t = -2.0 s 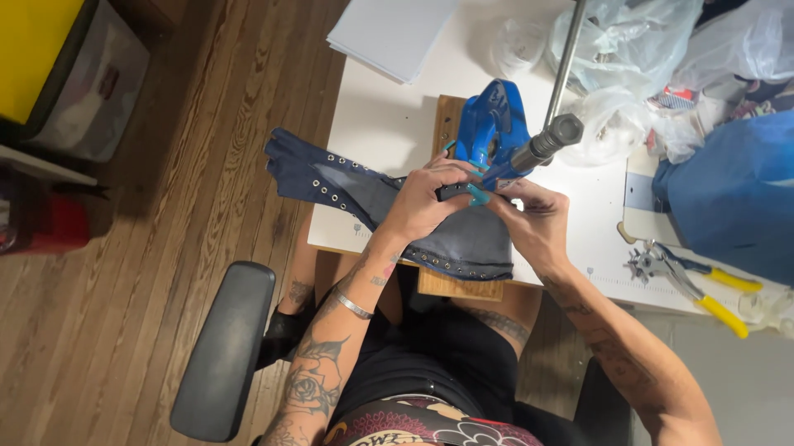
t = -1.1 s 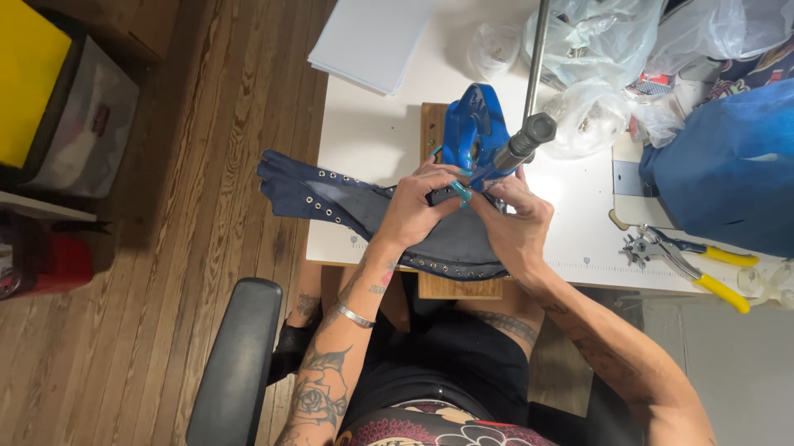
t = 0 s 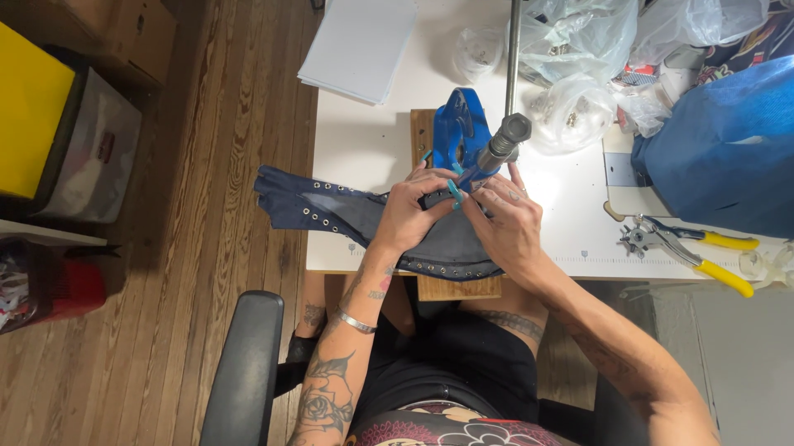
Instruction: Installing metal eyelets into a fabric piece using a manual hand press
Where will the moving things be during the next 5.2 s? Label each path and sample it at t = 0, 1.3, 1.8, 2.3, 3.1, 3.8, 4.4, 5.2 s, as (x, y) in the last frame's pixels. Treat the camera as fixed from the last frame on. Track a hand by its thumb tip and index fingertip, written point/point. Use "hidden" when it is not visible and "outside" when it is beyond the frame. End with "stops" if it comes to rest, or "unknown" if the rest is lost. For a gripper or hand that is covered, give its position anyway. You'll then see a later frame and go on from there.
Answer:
metal lever handle of the hand press: (512, 56) (512, 56) (512, 56) (512, 56) (512, 56) (512, 56) (512, 56) (527, 123)
right hand: (461, 192)/(462, 187) (458, 194)/(464, 187) (456, 192)/(461, 184) (462, 195)/(466, 194) (457, 195)/(465, 183) (464, 192)/(469, 183) (457, 184)/(470, 169) unknown

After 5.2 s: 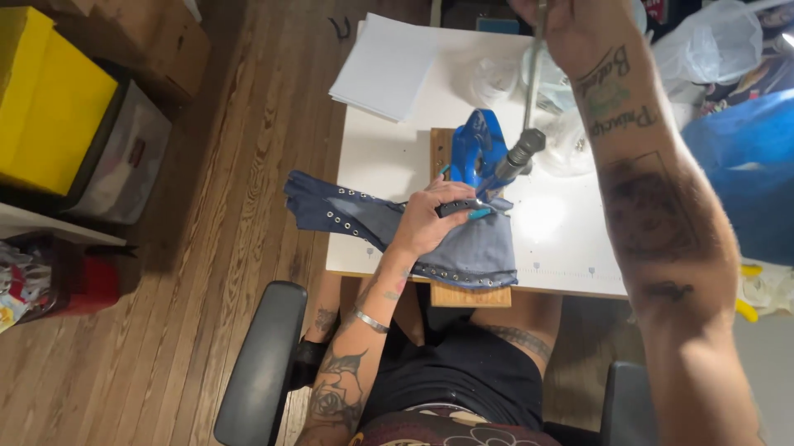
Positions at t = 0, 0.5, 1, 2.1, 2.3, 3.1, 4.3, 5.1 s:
blue denim piece with eyelets: (397, 228) (395, 230) (398, 227) (433, 237) (435, 240) (428, 260) (411, 258) (408, 262)
metal lever handle of the hand press: (541, 127) (555, 185) (564, 213) (525, 78) stops
left hand: (474, 216)/(476, 201) (474, 214)/(477, 198) (480, 211)/(483, 194) (457, 190)/(448, 205) (474, 206)/(463, 210) (459, 236)/(454, 234) stops

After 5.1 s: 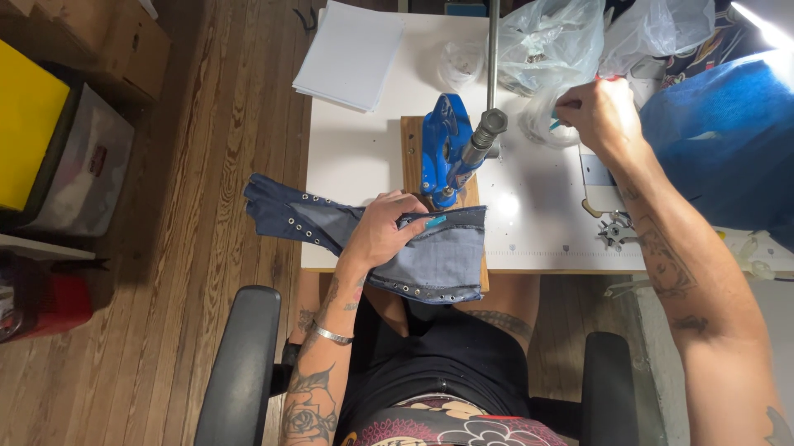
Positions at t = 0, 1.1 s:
right hand: (562, 114)/(559, 109) (537, 175)/(536, 156)

